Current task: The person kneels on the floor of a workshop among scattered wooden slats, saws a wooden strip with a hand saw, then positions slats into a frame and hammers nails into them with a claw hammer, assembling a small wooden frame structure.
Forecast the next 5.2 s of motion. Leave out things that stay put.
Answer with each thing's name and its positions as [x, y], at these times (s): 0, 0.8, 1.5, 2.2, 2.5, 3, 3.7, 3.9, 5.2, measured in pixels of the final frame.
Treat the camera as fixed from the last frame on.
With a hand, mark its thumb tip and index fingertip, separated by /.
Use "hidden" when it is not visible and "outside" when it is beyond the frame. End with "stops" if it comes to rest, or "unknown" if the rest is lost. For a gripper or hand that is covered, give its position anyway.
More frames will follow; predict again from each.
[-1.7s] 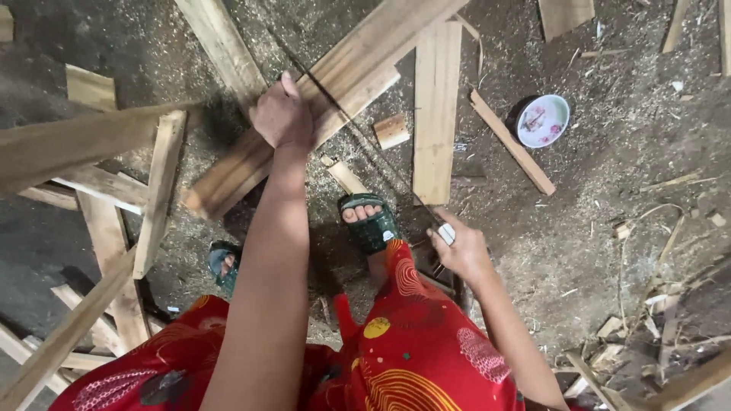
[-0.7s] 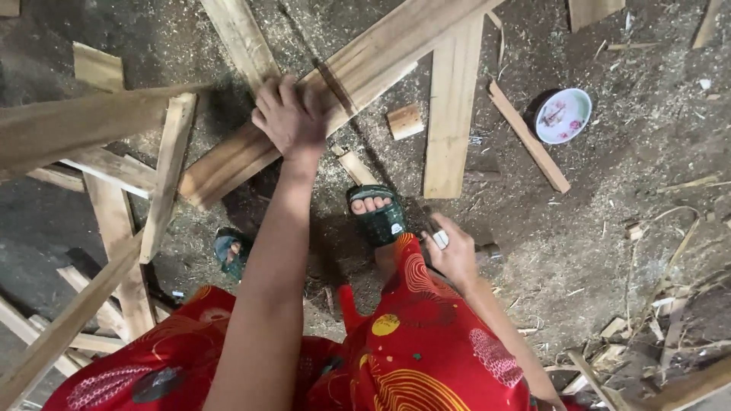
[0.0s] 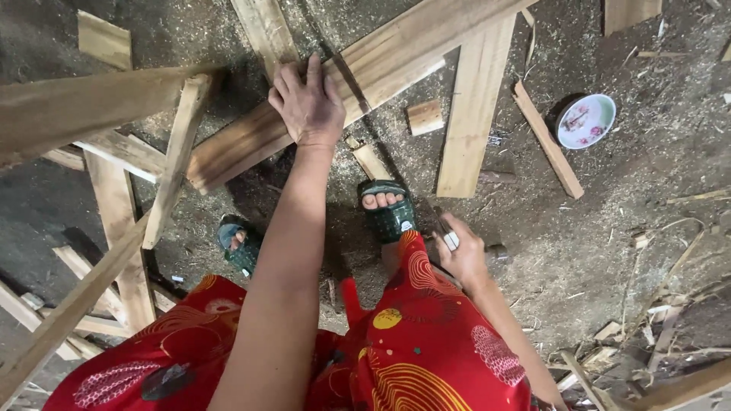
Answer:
hand saw: [371, 128] [400, 118] outside [648, 129] [558, 111] [488, 100] [388, 92] [381, 72] [389, 80]
wide wooden plank with reddish grain: [354, 82] [347, 66] [523, 28] [408, 35] [476, 15] [407, 49] [408, 46] [390, 50] [425, 45]
left hand: [331, 74]/[317, 52] [350, 80]/[315, 47] [421, 125]/[419, 122] [400, 52]/[394, 43] [489, 43]/[491, 39] [393, 93]/[391, 91] [378, 97]/[348, 42] [378, 95]/[348, 51] [348, 40]/[352, 50]
right hand: [441, 232]/[441, 212] [455, 236]/[462, 219] [598, 316]/[596, 291] [550, 268]/[557, 251] [524, 258]/[531, 243] [479, 232]/[491, 217] [443, 198]/[451, 179] [438, 179]/[442, 157] [439, 203]/[444, 177]

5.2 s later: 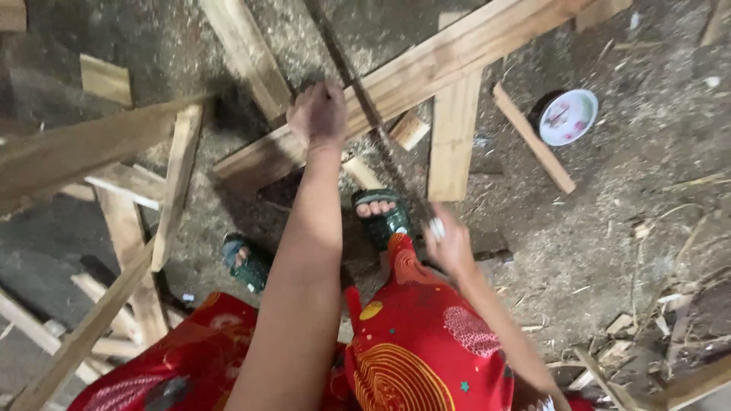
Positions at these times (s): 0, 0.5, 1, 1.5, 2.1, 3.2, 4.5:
hand saw: [371, 114] [386, 143] [387, 148] [632, 142] outside stops
wide wooden plank with reddish grain: [400, 82] [389, 84] [355, 86] [370, 88] [563, 216] hidden [133, 244]
left hand: [328, 85]/[334, 93] [322, 79]/[334, 105] [315, 84]/[317, 98] [314, 85]/[311, 105] [409, 309]/[344, 276] [370, 239]/[377, 208] [92, 377]/[64, 395]
right hand: [429, 225]/[432, 201] [440, 251]/[445, 226] [437, 247]/[445, 227] [520, 260]/[526, 268] outside unknown

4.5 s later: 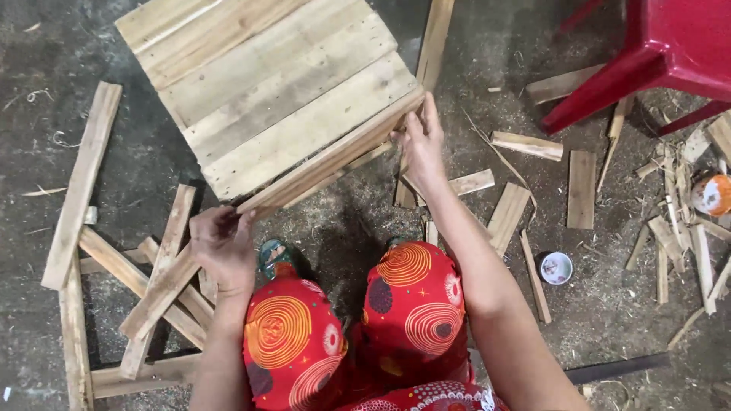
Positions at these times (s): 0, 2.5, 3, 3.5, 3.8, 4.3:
wide wooden plank with reddish grain: [331, 158] [379, 218] stops
wooden frame with slatted top: [274, 91] [327, 76] [310, 110] [257, 119] [229, 124] [260, 116]
long narrow wooden slat: [166, 288] [166, 288] [166, 288] [166, 288] [166, 288] [124, 293]
left hand: [250, 208]/[225, 207] [329, 255]/[334, 229] [270, 204]/[216, 147] unknown
right hand: [411, 109]/[429, 89] [282, 49]/[323, 72] [257, 134]/[227, 141] [372, 65]/[371, 33] [282, 23]/[283, 22] [354, 36]/[346, 43]

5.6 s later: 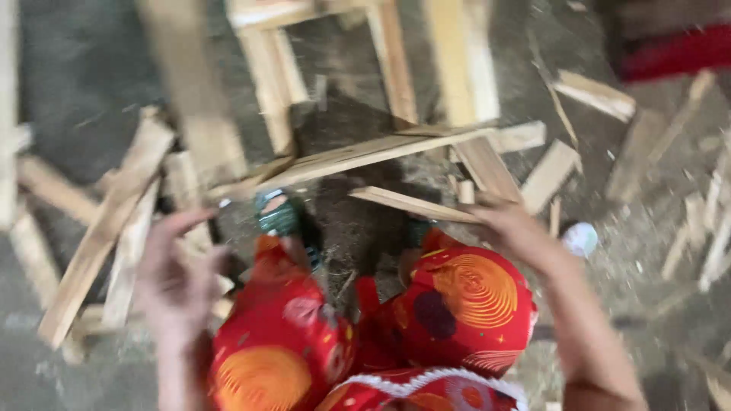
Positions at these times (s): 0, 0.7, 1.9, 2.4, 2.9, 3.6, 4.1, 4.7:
wide wooden plank with reddish grain: [420, 205] [316, 99] [310, 101] [346, 104] [348, 99] [330, 96] [315, 98] [311, 97]
left hand: [220, 253]/[204, 215] [194, 164]/[193, 151] [184, 157]/[188, 143] [181, 162]/[176, 134] [205, 161]/[189, 132] [289, 166]/[229, 105] [286, 153]/[282, 102] [289, 152]/[281, 103]
right hand: [476, 230]/[455, 207] [471, 63]/[458, 49] [455, 89]/[451, 77] [488, 91]/[484, 67] [482, 85]/[477, 69] [465, 104]/[459, 50] [445, 104]/[443, 78] [442, 106]/[439, 86]

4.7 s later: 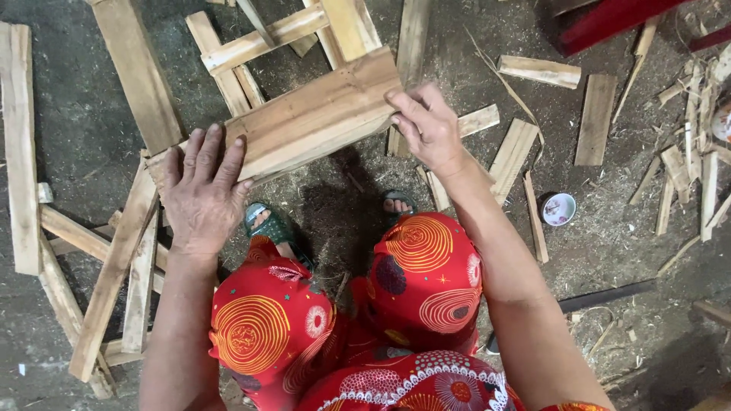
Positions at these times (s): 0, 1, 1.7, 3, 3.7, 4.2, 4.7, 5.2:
wide wooden plank with reddish grain: [280, 126] [282, 112] [274, 119] [300, 157] [300, 157] [300, 157] [300, 157] hidden
claw hammer: hidden hidden hidden [443, 328] [443, 328] [447, 340] [478, 284] [458, 254]
left hand: [253, 179]/[242, 138] [400, 111]/[393, 42] [388, 114]/[378, 48] [205, 338]/[180, 310] [423, 251]/[421, 248] [446, 176]/[440, 174] [429, 205]/[430, 203] [422, 206]/[425, 197]
right hand: [393, 114]/[386, 96] [405, 100]/[404, 76] [428, 137]/[426, 107] [478, 183]/[482, 182] [439, 265]/[444, 253] [442, 341]/[454, 342] [470, 274]/[476, 267] [450, 242]/[459, 228]

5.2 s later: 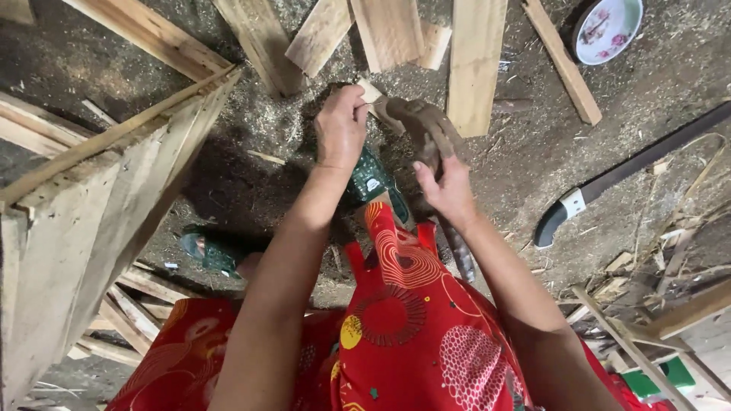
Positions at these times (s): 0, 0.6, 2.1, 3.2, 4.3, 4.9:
claw hammer: [440, 166] [465, 149] [463, 138] [466, 120] [458, 126] [455, 122]
left hand: [367, 106]/[364, 93] [396, 87]/[407, 91] [408, 48]/[407, 50] [398, 57]/[405, 62] [402, 62]/[408, 70] [399, 70]/[407, 62]
right hand: [416, 161]/[429, 128] [453, 144]/[470, 114] [449, 133]/[467, 101] [448, 123]/[466, 86] [446, 116]/[461, 85] [441, 117]/[459, 78]

